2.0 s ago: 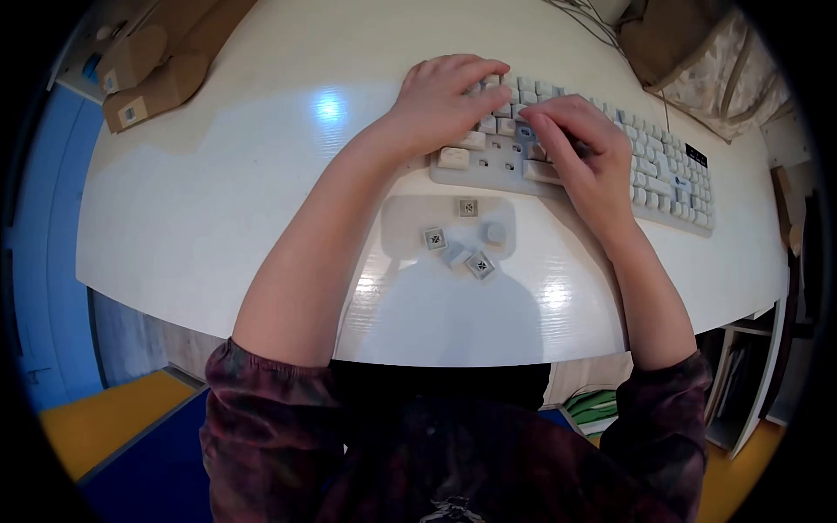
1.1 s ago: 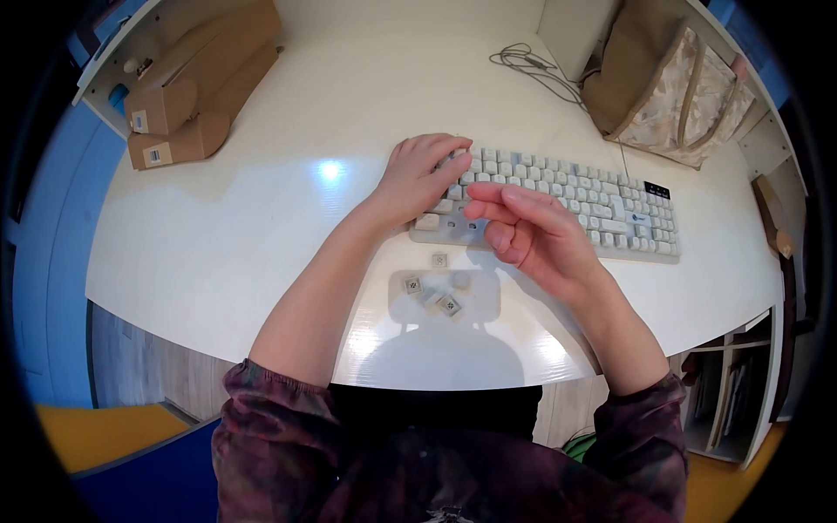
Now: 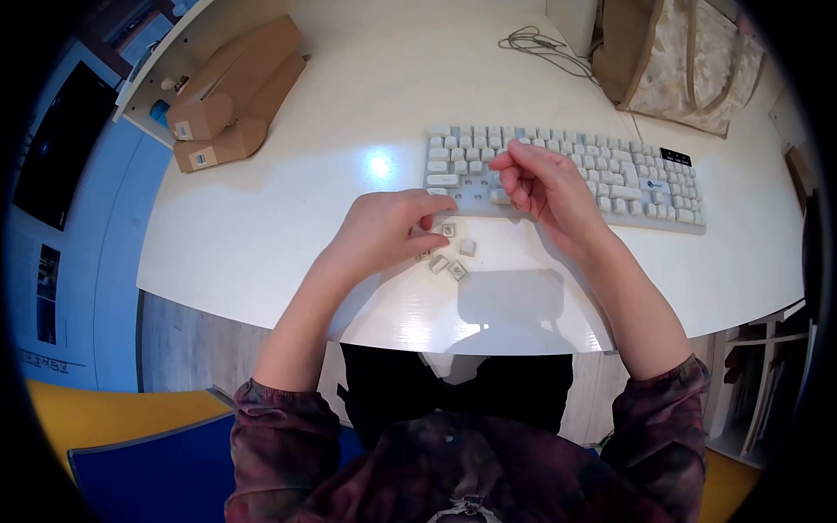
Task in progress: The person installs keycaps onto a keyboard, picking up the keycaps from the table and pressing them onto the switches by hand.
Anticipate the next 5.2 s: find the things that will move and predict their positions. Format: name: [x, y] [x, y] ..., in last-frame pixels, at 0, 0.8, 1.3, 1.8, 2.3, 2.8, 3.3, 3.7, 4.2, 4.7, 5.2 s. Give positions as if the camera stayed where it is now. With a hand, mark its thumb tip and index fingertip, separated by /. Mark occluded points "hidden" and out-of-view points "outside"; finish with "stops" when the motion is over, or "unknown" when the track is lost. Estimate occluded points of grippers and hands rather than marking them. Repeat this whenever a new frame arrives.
white keycap: [449, 230] [487, 159] [491, 164] [490, 163] [488, 167] [489, 170] [500, 154] [492, 164] stops
left hand: [441, 244]/[446, 212] [480, 166]/[486, 151] [481, 172]/[487, 153] [486, 180]/[481, 151] [481, 180]/[478, 154] [479, 183]/[480, 158] [461, 180]/[474, 145] [463, 187]/[478, 156] [464, 184]/[487, 161] [463, 186]/[483, 166] [463, 189]/[483, 169]
right hand: [515, 143]/[495, 166] [498, 168]/[493, 151] [502, 171]/[497, 150] [502, 174]/[501, 151] [496, 175]/[496, 159] [493, 176]/[493, 160] [504, 160]/[506, 145] [493, 168]/[500, 162] [496, 166]/[503, 163] [509, 175]/[501, 164] [513, 189]/[504, 171]

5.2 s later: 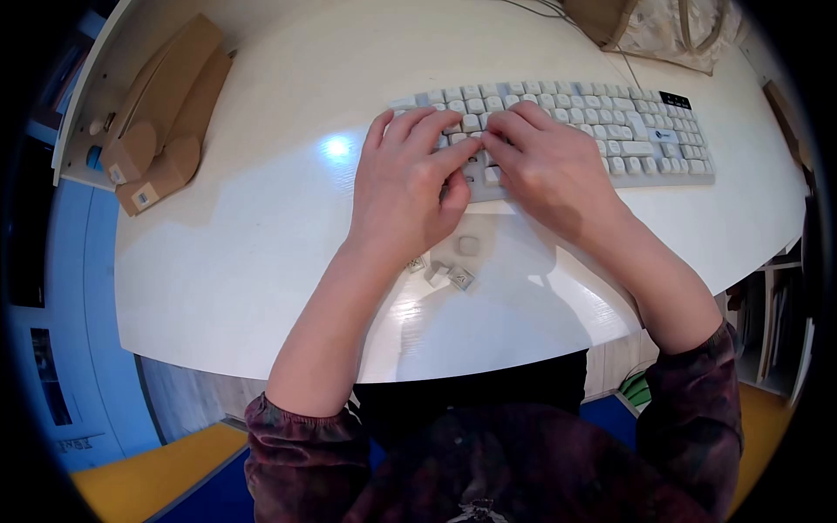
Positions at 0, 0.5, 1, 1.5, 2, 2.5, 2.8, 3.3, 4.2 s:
white keycap: [480, 141] [455, 141] [455, 141] hidden hidden hidden hidden hidden hidden
white keycap: [467, 246] [467, 246] [467, 225] [502, 146] [496, 147] [456, 151] stops
left hand: [449, 173]/[469, 143] [395, 114]/[410, 87] [408, 120]/[412, 97] [472, 171]/[490, 126] [478, 166]/[485, 122] [429, 129]/[408, 82] [443, 155]/[416, 82] [446, 154]/[420, 84] [442, 153]/[431, 97]
right hand: [511, 162]/[497, 141] [497, 169]/[483, 153] [476, 233]/[475, 219] [519, 136]/[511, 167] [510, 137]/[478, 140] [467, 161]/[465, 143] [460, 165]/[462, 152] [462, 163]/[463, 152] [464, 161]/[469, 151]

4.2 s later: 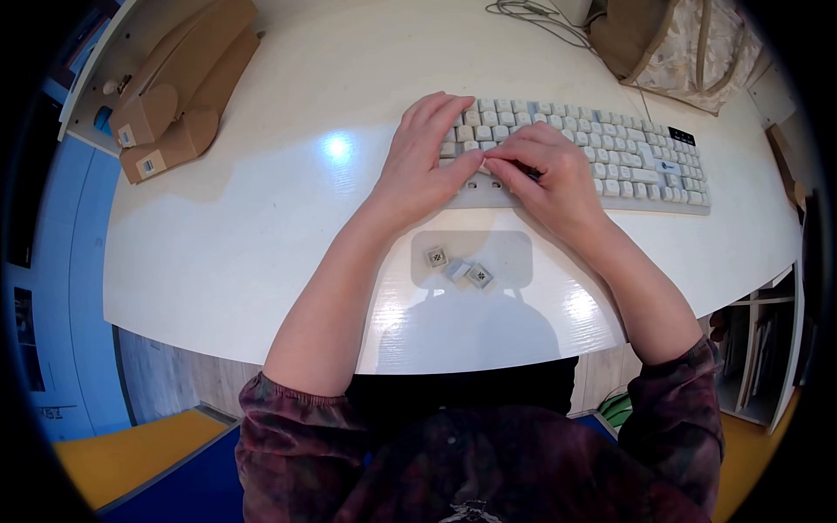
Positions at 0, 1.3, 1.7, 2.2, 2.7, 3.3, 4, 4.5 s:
left hand: [473, 158]/[469, 104] [471, 158]/[474, 112] [472, 160]/[478, 112] [474, 159]/[478, 114] [478, 159]/[477, 116] [476, 155]/[484, 116] [475, 153]/[479, 115] [474, 155]/[487, 120]

